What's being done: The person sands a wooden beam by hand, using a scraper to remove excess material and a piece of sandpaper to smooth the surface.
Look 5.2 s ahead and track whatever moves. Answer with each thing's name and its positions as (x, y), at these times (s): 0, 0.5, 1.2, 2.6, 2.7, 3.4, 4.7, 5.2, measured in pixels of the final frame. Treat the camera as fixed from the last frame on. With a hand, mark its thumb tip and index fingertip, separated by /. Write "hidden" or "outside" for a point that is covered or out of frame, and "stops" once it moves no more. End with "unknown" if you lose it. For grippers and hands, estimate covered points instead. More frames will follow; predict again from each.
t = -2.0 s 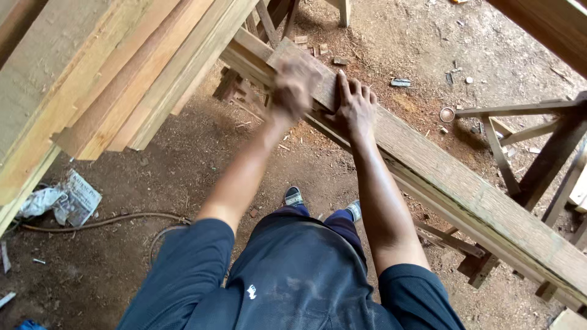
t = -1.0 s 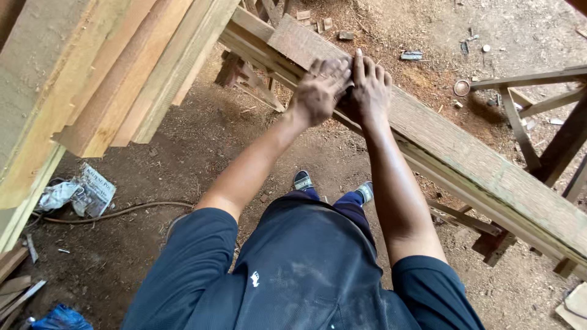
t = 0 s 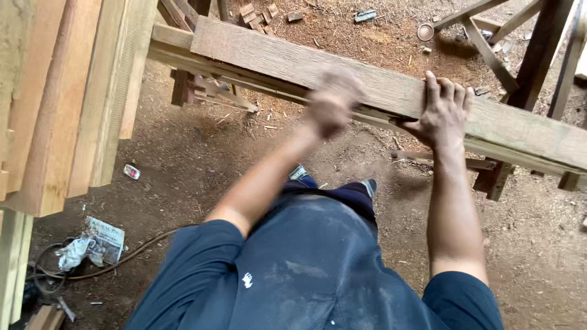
folded dark sandpaper: (341, 87) (291, 53) (378, 76) (449, 111) (403, 89) (428, 93) (549, 138) (555, 130)
left hand: (345, 89)/(340, 84) (323, 62)/(317, 56) (394, 94)/(387, 85) (452, 122)/(450, 112) (414, 87)/(412, 77) (443, 112)/(443, 103) (552, 153)/(565, 138) (558, 139)/(571, 124)
right hand: (393, 125)/(433, 74) (382, 117)/(415, 62) (430, 126)/(461, 82) (435, 123)/(458, 82) (429, 129)/(461, 82) (466, 154)/(499, 101) (558, 150)/(575, 118) (577, 170)/outside

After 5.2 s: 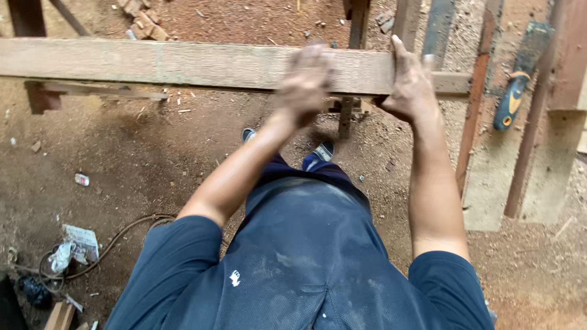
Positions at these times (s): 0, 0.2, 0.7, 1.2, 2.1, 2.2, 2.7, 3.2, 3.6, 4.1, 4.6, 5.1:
folded dark sandpaper: (314, 62) (383, 69) (408, 62) (379, 66) (274, 66) (261, 71) (179, 85) (205, 136) (200, 107) (119, 104) (203, 111) (64, 95)
scraper with teal and orange handle: (521, 76) (521, 76) (521, 76) (521, 76) (521, 76) (521, 76) (523, 78) (362, 88) (355, 98) (389, 79) (392, 73) (397, 80)
left hand: (320, 72)/(327, 51) (380, 89)/(395, 68) (405, 81)/(419, 55) (381, 82)/(397, 68) (253, 54)/(260, 50) (245, 66)/(233, 49) (159, 91)/(170, 88) (208, 97)/(183, 81) (218, 113)/(194, 68) (130, 86)/(132, 92) (224, 107)/(223, 101) (173, 113)/(174, 97)
right hand: (372, 94)/(401, 36) (379, 84)/(396, 50) (389, 90)/(405, 56) (381, 98)/(415, 49) (434, 99)/(477, 61) (494, 92)/(538, 72) (518, 106)/(541, 96) (363, 92)/(374, 80) (341, 110)/(356, 85) (367, 82)/(396, 80) (389, 71)/(394, 74) (396, 73)/(399, 81)

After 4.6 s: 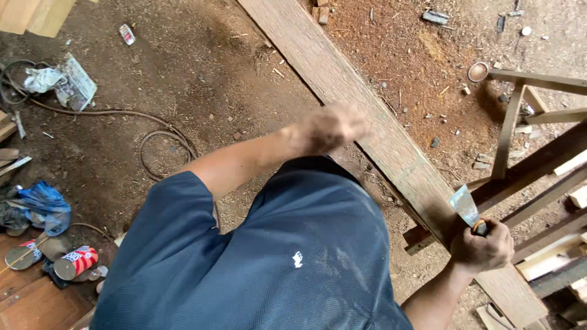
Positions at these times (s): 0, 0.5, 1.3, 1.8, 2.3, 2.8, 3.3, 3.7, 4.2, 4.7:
folded dark sandpaper: (350, 121) (276, 4) (374, 81) outside outside (334, 30) outside outside outside (293, 11)
scraper with teal and orange handle: (477, 223) (474, 228) (479, 214) (416, 154) (404, 94) (393, 83) (337, 43) (344, 38) (346, 39) (341, 35)
left hand: (370, 136)/(373, 131) (324, 96)/(341, 89) (362, 113)/(381, 104) (321, 60)/(332, 47) (317, 33)/(324, 29) (316, 20)/(324, 32) outside outside outside (276, 16)/(288, 6)
right hand: (484, 223)/(482, 228) (482, 227)/(476, 233) (483, 208)/(477, 212) (390, 143)/(415, 126) (410, 97)/(412, 83) (399, 90)/(408, 82) (347, 62)/(362, 44) (354, 50)/(361, 31) (352, 49)/(359, 31) (356, 48)/(365, 35)

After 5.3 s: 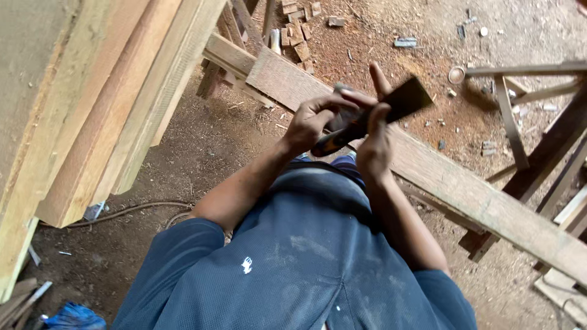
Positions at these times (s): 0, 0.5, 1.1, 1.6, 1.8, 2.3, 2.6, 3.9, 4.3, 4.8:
folded dark sandpaper: (341, 108) (337, 115) (353, 102) (429, 141) (333, 87) (306, 82) (450, 170) (387, 140) (486, 216) (548, 262)
scraper with teal and orange handle: (371, 117) (305, 125) (274, 90) (243, 43) (282, 19) (285, 31) (287, 37) (255, 30) (239, 20) (217, 46)
left hand: (336, 106)/(351, 97) (312, 112)/(324, 117) (276, 64)/(306, 73) (259, 49)/(267, 39) (303, 23)/(308, 11) (308, 28)/(303, 32) (285, 29)/(305, 0) (320, 56)/(314, 13) (314, 59)/(304, 20) (418, 208)/(449, 184)
right hand: (382, 109)/(369, 80) (313, 155)/(329, 99) (359, 108)/(355, 92) (415, 135)/(428, 125) (344, 102)/(345, 84) (365, 112)/(368, 104) (424, 135)/(427, 131) (407, 154)/(407, 150) (483, 199)/(490, 191) (548, 261)/(545, 245)

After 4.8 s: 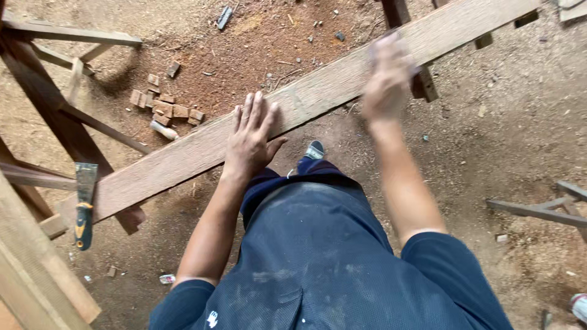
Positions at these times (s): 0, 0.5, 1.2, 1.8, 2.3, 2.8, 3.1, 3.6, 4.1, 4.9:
folded dark sandpaper: (389, 53) (444, 35) (468, 56) (564, 22) (546, 23) (544, 13) (488, 56) (492, 45) (524, 27) (491, 61)
left hand: (286, 142)/(272, 103) (338, 130)/(335, 78) (418, 107)/(419, 56) (452, 93)/(449, 42) (452, 93)/(451, 42) (469, 89)/(461, 27) (466, 81)/(465, 22) (471, 81)/(469, 23) stops
right hand: (383, 57)/(373, 44) (435, 37)/(424, 28) (472, 58)/(461, 51) (552, 39)/(526, 39) (542, 30)/(519, 28) (534, 24)/(523, 11) (486, 66)/(475, 52) (503, 50)/(502, 34) (510, 37)/(518, 23) (485, 65)/(488, 49)

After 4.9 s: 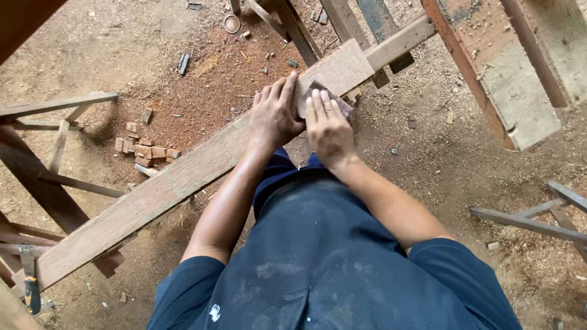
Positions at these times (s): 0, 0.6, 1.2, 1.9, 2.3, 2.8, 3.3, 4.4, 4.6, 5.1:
folded dark sandpaper: (320, 101) (330, 57) (338, 55) (357, 49) (359, 43) (315, 92) (235, 136) (265, 94) (193, 151) (196, 146)
left hand: (311, 119)/(290, 70) (316, 120)/(287, 69) (314, 120)/(283, 73) (318, 122)/(290, 63) (322, 124)/(292, 64) (310, 103)/(309, 75) (232, 143)/(234, 127) (244, 111)/(244, 86) (191, 156)/(191, 140) (199, 140)/(194, 124)
right hand: (316, 105)/(314, 90) (322, 65)/(323, 56) (331, 65)/(334, 54) (341, 56)/(337, 55) (352, 50)/(346, 50) (315, 45)/(316, 47) (291, 37)/(300, 36) (284, 56)/(291, 48) (279, 80)/(268, 42) (272, 120)/(231, 75)

